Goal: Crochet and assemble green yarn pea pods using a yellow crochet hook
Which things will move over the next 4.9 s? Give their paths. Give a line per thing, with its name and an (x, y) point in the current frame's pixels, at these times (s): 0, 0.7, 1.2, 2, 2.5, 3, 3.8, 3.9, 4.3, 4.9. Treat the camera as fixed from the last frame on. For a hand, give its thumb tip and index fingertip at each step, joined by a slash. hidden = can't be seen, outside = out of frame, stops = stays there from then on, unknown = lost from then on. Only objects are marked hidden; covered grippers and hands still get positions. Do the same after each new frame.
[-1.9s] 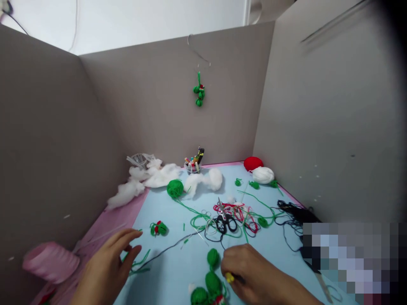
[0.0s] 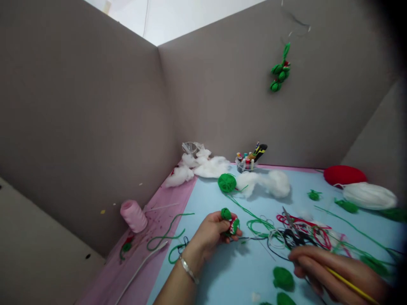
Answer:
yellow crochet hook: hidden (314, 268) (313, 277) (310, 269) (309, 281) (312, 284) (328, 292) (325, 292) (315, 296) (330, 275)
green crochet piece with red and white cap: (230, 223) (268, 252) (270, 250) (267, 248) (269, 254) (270, 267) (279, 265) (278, 263) (271, 257) (252, 250)
left hand: (238, 224)/(237, 222) (275, 253)/(270, 254) (274, 254)/(265, 247) (265, 242)/(261, 242) (268, 244)/(257, 242) (274, 251)/(265, 246) (275, 251)/(262, 245) (277, 253)/(263, 245) (296, 281)/(278, 257) (266, 244)/(256, 241)

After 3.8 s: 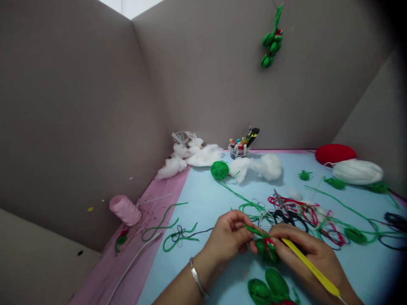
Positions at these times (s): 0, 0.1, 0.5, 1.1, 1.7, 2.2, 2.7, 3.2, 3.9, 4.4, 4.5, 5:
yellow crochet hook: (310, 266) (308, 266) (298, 271) (314, 250) (293, 249) (292, 251) (289, 248) (286, 248) (313, 245) (308, 254) (306, 256) (312, 261)
green crochet piece with red and white cap: (266, 245) (265, 243) (258, 238) (241, 234) (249, 234) (249, 233) (253, 240) (241, 225) (242, 225) (248, 230) (249, 230) (253, 229)
green crocheted pea pod: (272, 256) (272, 256) (272, 256) (272, 256) (264, 234) (266, 232) (266, 231) (268, 234) (271, 250) stops
left hand: (262, 233)/(250, 228) (263, 235)/(251, 228) (280, 261)/(266, 237) (253, 227)/(245, 225) (269, 246)/(259, 226) (263, 236)/(257, 229) (261, 225)/(257, 232) (247, 215)/(242, 215) (247, 220)/(242, 207) (254, 227)/(246, 206) (254, 228)/(245, 207) (254, 224)/(245, 209)
right hand: (271, 237)/(270, 246) (270, 237)/(270, 245) (269, 240)/(267, 245) (280, 233)/(277, 236) (268, 241)/(265, 229) (264, 238)/(269, 231) (266, 238)/(267, 230) (269, 241)/(266, 234) (279, 226)/(262, 212) (273, 235)/(267, 236) (272, 237)/(265, 236) (275, 242)/(264, 245)

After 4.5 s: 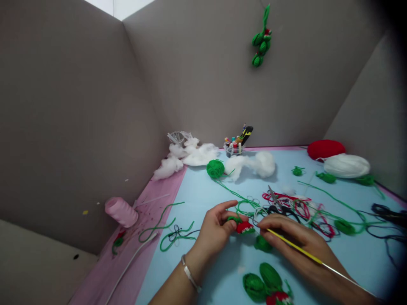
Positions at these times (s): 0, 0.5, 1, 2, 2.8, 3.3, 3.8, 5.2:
yellow crochet hook: (296, 248) (301, 253) (288, 249) (295, 239) (298, 238) (287, 241) stops
green crochet piece with red and white cap: (243, 226) (247, 225) (257, 229) (258, 228) (245, 229) (238, 229) stops
green crocheted pea pod: (264, 244) (264, 244) (264, 244) (264, 244) (264, 244) (263, 233) (260, 228) (257, 230)
left hand: (247, 224)/(240, 204) (246, 220)/(239, 206) (255, 229)/(249, 218) (250, 223)/(242, 214) (242, 217)/(236, 207) (241, 216)/(234, 211) (252, 229)/(240, 217) (251, 224)/(246, 219)
right hand: (265, 232)/(258, 231) (267, 237)/(257, 240) (263, 230)/(260, 229) (265, 224)/(265, 230) (268, 225)/(264, 226) (263, 236)/(258, 229) (261, 232)/(258, 224) (260, 229)/(254, 224)

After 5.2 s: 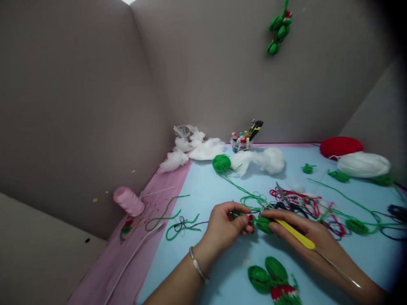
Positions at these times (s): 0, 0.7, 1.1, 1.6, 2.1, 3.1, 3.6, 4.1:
yellow crochet hook: (296, 234) (297, 237) (291, 236) (324, 237) (289, 242) (320, 250) (323, 253) (316, 248)
green crochet piece with red and white cap: (247, 221) (238, 216) (251, 211) (237, 201) (236, 203) (264, 226) (266, 229) hidden
green crocheted pea pod: (265, 225) (261, 226) (261, 219) (283, 243) (265, 229) (254, 220) (256, 223) (266, 232)
left hand: (259, 218)/(252, 214) (257, 214)/(246, 212) (266, 223)/(253, 213) (245, 214)/(249, 210) (238, 212)/(245, 209) (272, 231)/(267, 216) (277, 237)/(270, 223) (286, 244)/(281, 240)
right hand: (268, 224)/(261, 219) (267, 226)/(266, 219) (269, 225)/(267, 213) (286, 216)/(277, 204) (269, 235)/(267, 228) (281, 232)/(264, 222) (280, 232)/(264, 224) (281, 229)/(269, 223)

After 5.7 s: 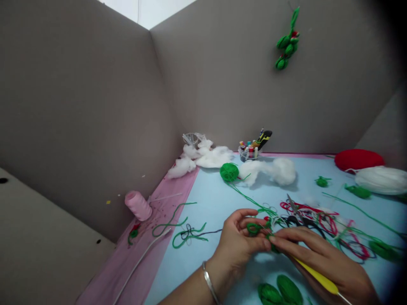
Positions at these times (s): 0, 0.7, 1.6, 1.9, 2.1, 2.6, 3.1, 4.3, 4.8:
yellow crochet hook: (316, 275) (330, 291) (319, 284) (332, 271) (334, 275) (342, 270) (350, 273) (311, 283) (313, 279)
green crochet piece with red and white cap: (261, 226) (255, 221) (265, 233) (269, 237) (270, 237) (265, 234) hidden (263, 226) (260, 218)
green crocheted pea pod: (275, 246) (275, 249) (276, 255) (278, 257) (279, 257) (281, 262) (279, 244) (270, 237) (266, 236)
left hand: (285, 251)/(256, 215) (256, 217)/(245, 208) (265, 227)/(260, 213) (271, 232)/(264, 216) (273, 234)/(263, 215) (278, 234)/(255, 224) (303, 263)/(276, 235) (282, 251)/(269, 215) (269, 246)/(270, 218)
right hand: (290, 255)/(270, 242) (296, 258)/(277, 248) (287, 264)/(276, 249) (292, 259)/(283, 246) (287, 254)/(280, 244) (289, 251)/(282, 245) (298, 249)/(287, 238) (295, 262)/(279, 246) (295, 262)/(277, 246)

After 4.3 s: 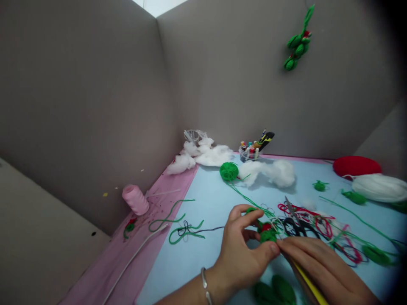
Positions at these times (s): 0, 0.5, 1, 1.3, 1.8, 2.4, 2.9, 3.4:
yellow crochet hook: (308, 283) (310, 280) (323, 255) (329, 242) (325, 279) (323, 277) (331, 273) (322, 272)
green crochet piece with red and white cap: (262, 225) (260, 217) (271, 237) (276, 243) (278, 242) (269, 224) (281, 247) (266, 259)
green crocheted pea pod: (268, 236) (265, 235) (262, 234) (265, 236) (268, 237) (272, 247) (276, 255) (280, 260)
left hand: (281, 251)/(268, 215) (267, 246)/(271, 218) (270, 241)/(276, 222) (273, 246)/(279, 223) (277, 248)/(278, 222) (284, 261)/(285, 228) (280, 248)/(284, 230) (284, 244)/(269, 242)

